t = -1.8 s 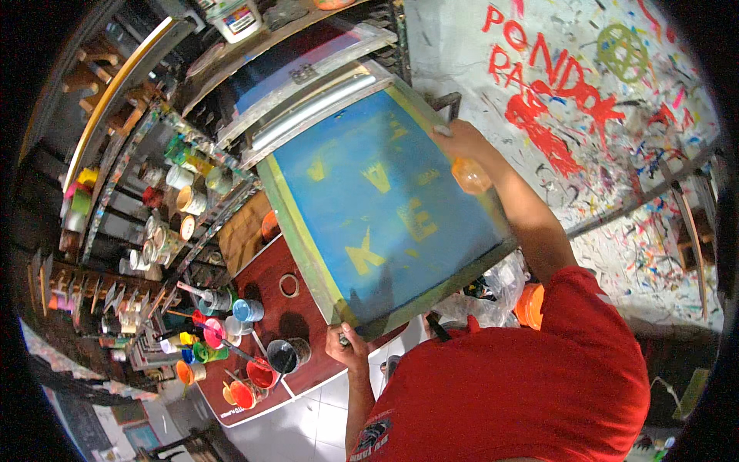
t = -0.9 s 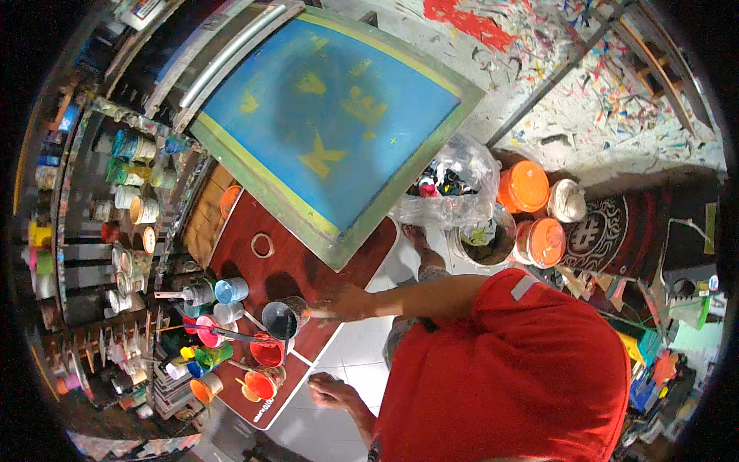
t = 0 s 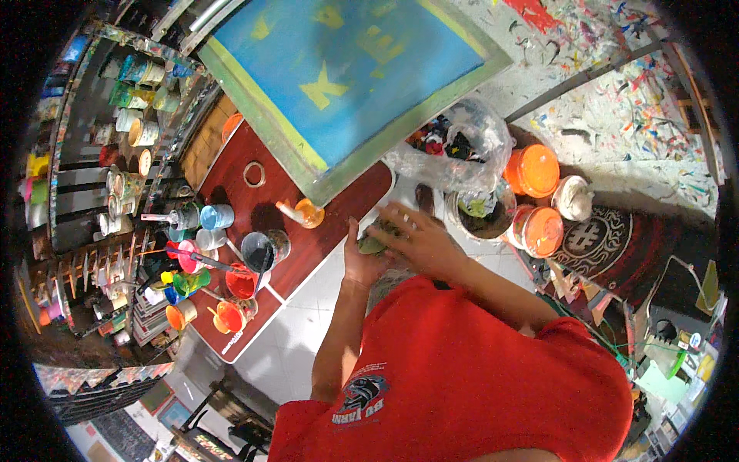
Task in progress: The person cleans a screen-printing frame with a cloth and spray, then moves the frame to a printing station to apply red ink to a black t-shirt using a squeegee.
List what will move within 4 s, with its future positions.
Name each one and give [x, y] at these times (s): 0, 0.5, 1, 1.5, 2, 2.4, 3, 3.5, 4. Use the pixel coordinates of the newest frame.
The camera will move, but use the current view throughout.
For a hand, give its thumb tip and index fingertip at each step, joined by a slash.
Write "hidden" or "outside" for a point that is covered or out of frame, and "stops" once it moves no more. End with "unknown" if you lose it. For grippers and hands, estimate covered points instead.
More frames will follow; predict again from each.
small greenish cleaning cloth: [375, 239] [447, 45] [431, 24] [373, 31] [331, 96] [292, 68] outside [250, 55] outside
left hand: [350, 217]/[390, 207] [307, 203]/[306, 195] [296, 167]/[281, 165] [300, 169]/[288, 160] [295, 174]/[287, 164] [296, 172]/[287, 163] [298, 176]/[287, 169] stops
right hand: [392, 247]/[375, 227] [444, 51]/[440, 32] [423, 38]/[418, 23] [350, 76]/[356, 40] [327, 160]/[308, 115] [289, 126]/[274, 90] [308, 33]/[314, 8] [249, 40]/[251, 17] [259, 28]/[262, 11]

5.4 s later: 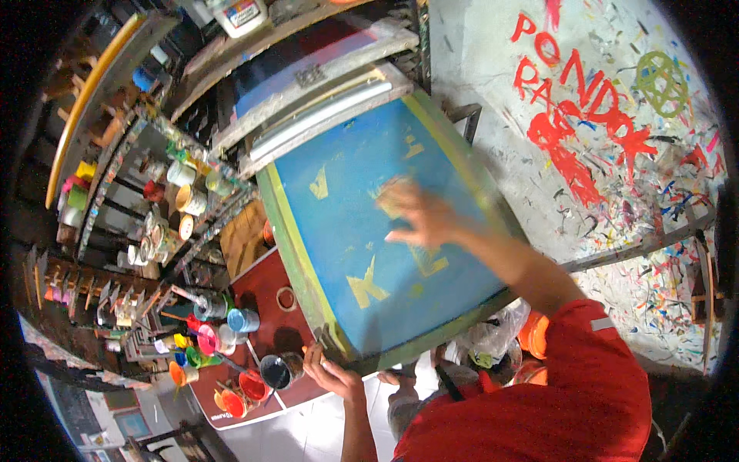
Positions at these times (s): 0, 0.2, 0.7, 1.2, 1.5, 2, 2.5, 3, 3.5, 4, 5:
small greenish cleaning cloth: [393, 194] [432, 134] [386, 123] [343, 133] [348, 227] [344, 275] [359, 289] [404, 291] [493, 237] [446, 194] [398, 179]
right hand: [391, 236]/[383, 197] [408, 162]/[418, 131] [357, 149]/[373, 121] [318, 163]/[328, 134] [356, 283]/[337, 247] [350, 336]/[330, 296] [363, 342]/[346, 303] [400, 344]/[392, 302] [467, 275]/[480, 236] [420, 233]/[430, 193] [392, 214]/[386, 186]

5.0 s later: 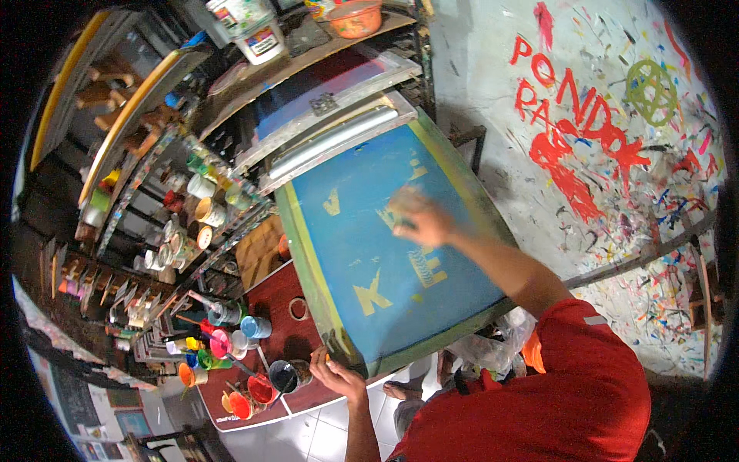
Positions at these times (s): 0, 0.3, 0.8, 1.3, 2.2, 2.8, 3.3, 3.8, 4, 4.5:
blue lettered printing screen with green frame: [390, 245] [390, 245] [390, 245] [390, 245] [390, 245] [390, 245] [400, 241] [366, 178] [360, 170] [358, 164]
small greenish cleaning cloth: [403, 200] [353, 165] [486, 272] [388, 393] hidden hidden hidden hidden hidden hidden
left hand: [331, 361]/[326, 349] [332, 356]/[327, 345] [308, 366]/[314, 337] [303, 415]/[363, 369] [393, 418]/[396, 407] [354, 410]/[348, 399] [364, 376]/[346, 358] [313, 272]/[297, 262] [303, 243]/[290, 236] [291, 203]/[286, 217]
right hand: [396, 232]/[392, 206] [332, 191]/[339, 171] [485, 284]/[472, 274] [382, 402]/[390, 379] [518, 401]/[510, 392] [530, 375]/[533, 373] [540, 262]/[536, 260] [481, 168]/[477, 172] [460, 144]/[456, 151] [435, 118]/[437, 130]

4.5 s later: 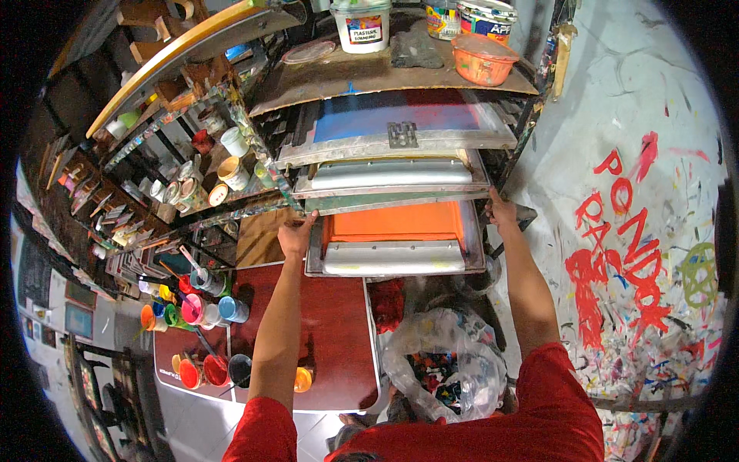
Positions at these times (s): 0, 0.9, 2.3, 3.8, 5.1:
aluminium printing screen with red ink patch: [398, 120] [397, 122] [367, 421] [108, 438] [83, 386]
left hand: [314, 214]/[303, 224] [267, 153]/[277, 159] [272, 414]/[276, 403] outside [105, 426]/[111, 429]
right hand: [492, 187]/[488, 199] [505, 130]/[497, 142] [464, 371]/[472, 352] [108, 386]/[118, 388] [86, 354]/[92, 353]

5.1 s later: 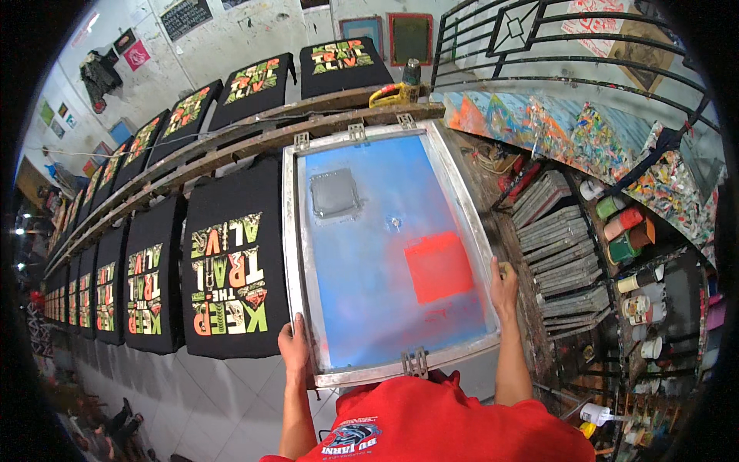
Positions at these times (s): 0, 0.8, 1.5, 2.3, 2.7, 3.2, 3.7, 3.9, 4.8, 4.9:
metal-handled squeegee: hidden hidden hidden hidden hidden hidden hidden [553, 449] [442, 338] [474, 283]
left hand: [297, 315]/[304, 331] [300, 311]/[301, 316] [402, 358]/[409, 338] [402, 424]/[403, 415] [422, 401]/[430, 385] [389, 416]/[379, 403] [455, 454]/[449, 442] outside/[507, 445] [384, 375]/[365, 363] [336, 376]/[300, 365]
right hand: [494, 258]/[494, 270] [496, 261]/[492, 269] [455, 427]/[441, 429] outside outside unknown

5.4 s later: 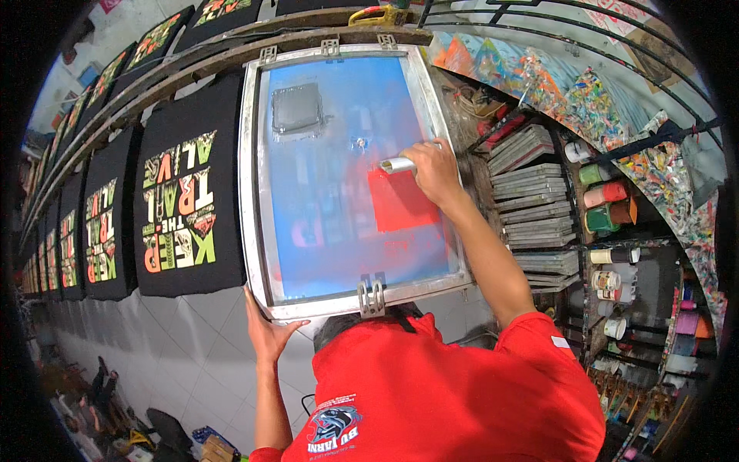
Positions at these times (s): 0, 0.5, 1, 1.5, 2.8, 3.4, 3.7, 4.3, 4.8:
aluminium printing screen with red ink patch: [352, 176] [352, 176] [352, 176] [352, 176] [344, 177] [173, 223] [163, 217] [172, 205] [171, 205]
metal-handled squeegee: [406, 164] [408, 206] [413, 229] [404, 194] [464, 179] [275, 210] [256, 210] [251, 213] [200, 237]
left hand: [306, 324]/[246, 288] [307, 325]/[247, 288] [306, 323]/[246, 287] [307, 324]/[246, 289] [248, 278]/[249, 285] [140, 306]/[142, 301] [132, 293]/[133, 287] [140, 288]/[142, 283] [139, 285]/[147, 289]
right hand: [416, 157]/[407, 157] [417, 204]/[412, 200] [425, 234]/[414, 225] [414, 193]/[408, 187] [482, 169]/[469, 167] [282, 198]/[294, 188] [262, 199]/[273, 191] [257, 200]/[270, 199] [195, 244]/[215, 229]

